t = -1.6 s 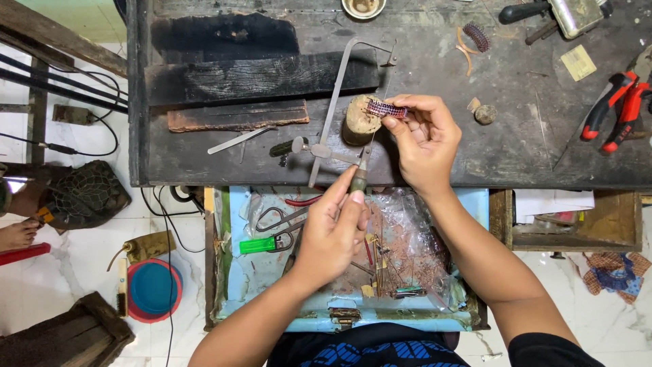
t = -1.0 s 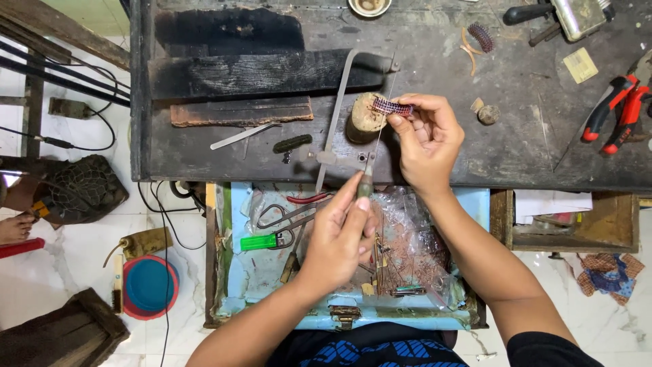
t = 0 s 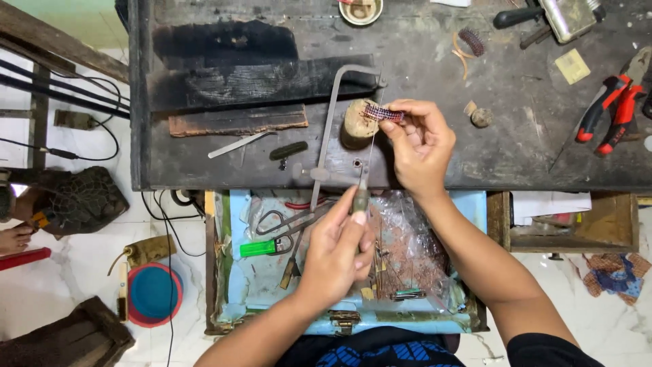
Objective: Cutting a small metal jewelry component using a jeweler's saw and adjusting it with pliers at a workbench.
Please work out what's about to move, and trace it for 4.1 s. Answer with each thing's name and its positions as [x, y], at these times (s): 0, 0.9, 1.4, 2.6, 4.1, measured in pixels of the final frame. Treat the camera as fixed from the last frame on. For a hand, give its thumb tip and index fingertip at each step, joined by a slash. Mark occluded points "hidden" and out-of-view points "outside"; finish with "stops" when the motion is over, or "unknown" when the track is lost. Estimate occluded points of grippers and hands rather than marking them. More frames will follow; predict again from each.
left hand: [363, 220]/[357, 178] [364, 226]/[364, 188] [359, 216]/[360, 178] [355, 218]/[359, 184] [342, 215]/[351, 183]

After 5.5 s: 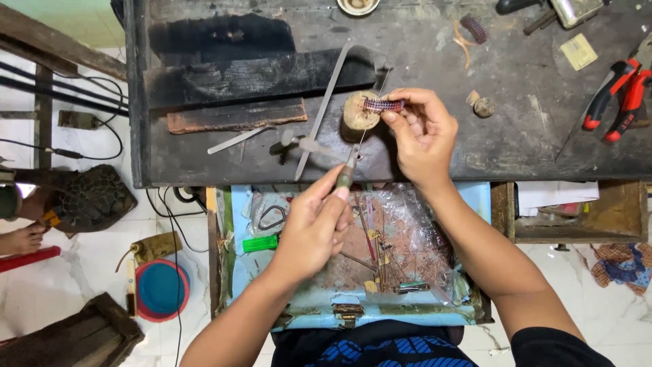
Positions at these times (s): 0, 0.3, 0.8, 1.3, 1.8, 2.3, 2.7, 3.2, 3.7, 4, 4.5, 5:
jeweler's saw: [323, 150] [324, 150] [318, 166] [318, 164] [323, 152] [320, 152] [318, 154] [285, 158] [271, 217] [288, 225] [288, 218] [288, 212]
curved copper jewelry piece: [384, 105] [385, 104] [383, 105] [383, 105] [382, 103] [383, 104] [382, 104] [390, 105] [404, 109] [417, 106] [409, 112] [408, 136]
small red-handled pliers: [315, 198] [315, 198] [315, 198] [315, 198] [315, 198] [315, 198] [315, 198] [315, 198] [315, 198] [315, 198] [315, 198] [335, 207]
left hand: [342, 193]/[352, 161] [341, 193]/[351, 162] [334, 207]/[346, 176] [336, 209]/[346, 175] [341, 196]/[353, 163] [338, 195]/[350, 163] [334, 198]/[346, 165] [314, 198]/[317, 169] [267, 241]/[263, 224] [277, 253]/[284, 245] [304, 217]/[317, 194] [318, 216]/[317, 209]
right hand: [388, 108]/[394, 97] [387, 107]/[393, 97] [388, 109]/[394, 98] [387, 108]/[392, 98] [387, 107]/[394, 96] [388, 107]/[393, 97] [388, 107]/[394, 96] [393, 107]/[402, 100] [409, 112]/[416, 109] [418, 108]/[431, 100] [414, 119]/[422, 106] [407, 142]/[445, 110]

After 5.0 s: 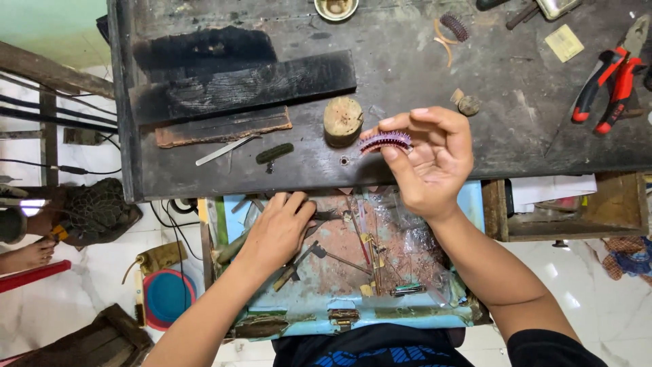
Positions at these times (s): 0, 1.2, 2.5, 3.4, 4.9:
curved copper jewelry piece: [386, 141] [359, 146] [364, 154] [364, 152] [370, 150]
small red-handled pliers: [318, 215] [323, 203] [307, 201] [301, 200] [300, 216]
left hand: [310, 222]/[309, 215] [342, 196]/[366, 193] [349, 192]/[368, 201] [346, 187]/[361, 197] [321, 224]/[334, 216]
right hand: [385, 147]/[421, 113] [367, 169]/[377, 150] [368, 161]/[375, 150] [367, 158]/[375, 148] [377, 150]/[387, 121]

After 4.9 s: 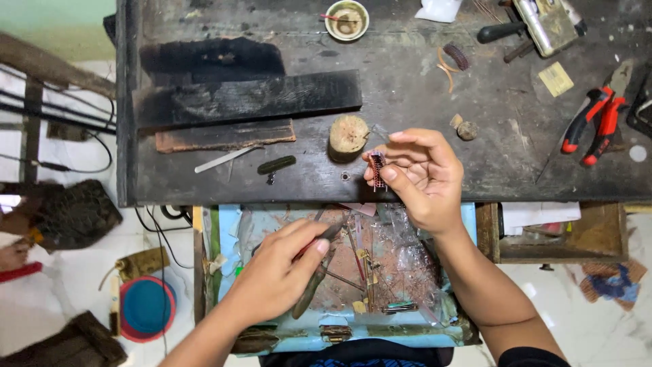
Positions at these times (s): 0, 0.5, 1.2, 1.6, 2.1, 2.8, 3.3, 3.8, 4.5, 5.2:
jeweler's saw: [318, 255] [318, 255] [318, 255] [318, 255] [318, 255] [318, 255] [318, 255] [318, 255] [318, 255] [296, 272]
curved copper jewelry piece: [377, 170] [377, 163] [395, 167] [390, 168] [387, 177] [383, 171] [380, 172] [384, 168] [382, 167] [403, 125]
small red-handled pliers: [321, 238] [270, 249] [286, 246] [352, 260] [374, 234] [372, 229] [369, 228] [344, 238] [257, 244] [257, 244]
left hand: [324, 241]/[336, 233] [265, 259]/[266, 239] [295, 252]/[295, 256] [350, 255]/[369, 246] [371, 226]/[388, 223] [372, 220]/[387, 214] [373, 217]/[384, 219] [354, 240]/[364, 243] [306, 279]/[293, 272] [271, 325]/[283, 323]
right hand: [384, 170]/[396, 143] [389, 191]/[381, 150] [395, 180]/[393, 161] [389, 180]/[394, 160] [382, 184]/[388, 166] [379, 178]/[387, 158] [376, 177]/[382, 160] [381, 175]/[384, 156] [383, 174]/[380, 160] [399, 132]/[406, 112]

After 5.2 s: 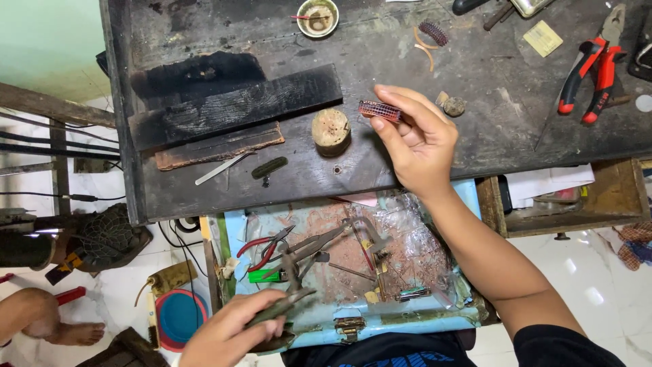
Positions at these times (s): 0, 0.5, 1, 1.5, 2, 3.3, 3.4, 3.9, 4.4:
jeweler's saw: [295, 267] [343, 176] [361, 173] [357, 182] [363, 194] [365, 162] [363, 164] [360, 205] [365, 160]
curved copper jewelry piece: [379, 110] [352, 119] stops
left hand: [280, 321]/[293, 319] [323, 222]/[315, 191] [326, 195]/[327, 160] [323, 210]/[325, 170] [332, 222]/[327, 183] [334, 198]/[334, 155] [332, 200]/[331, 156] [324, 234]/[324, 195] [331, 195]/[330, 154]
right hand: [376, 118]/[380, 97] [352, 126]/[360, 113] stops

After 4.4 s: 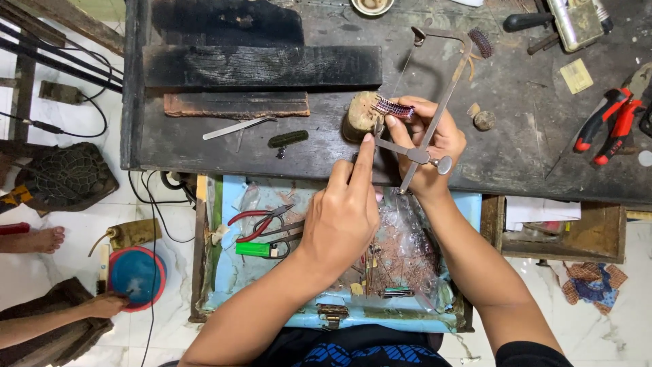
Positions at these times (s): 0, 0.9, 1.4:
left hand: [360, 180]/[370, 138] [373, 188]/[374, 143] [366, 174]/[373, 137]

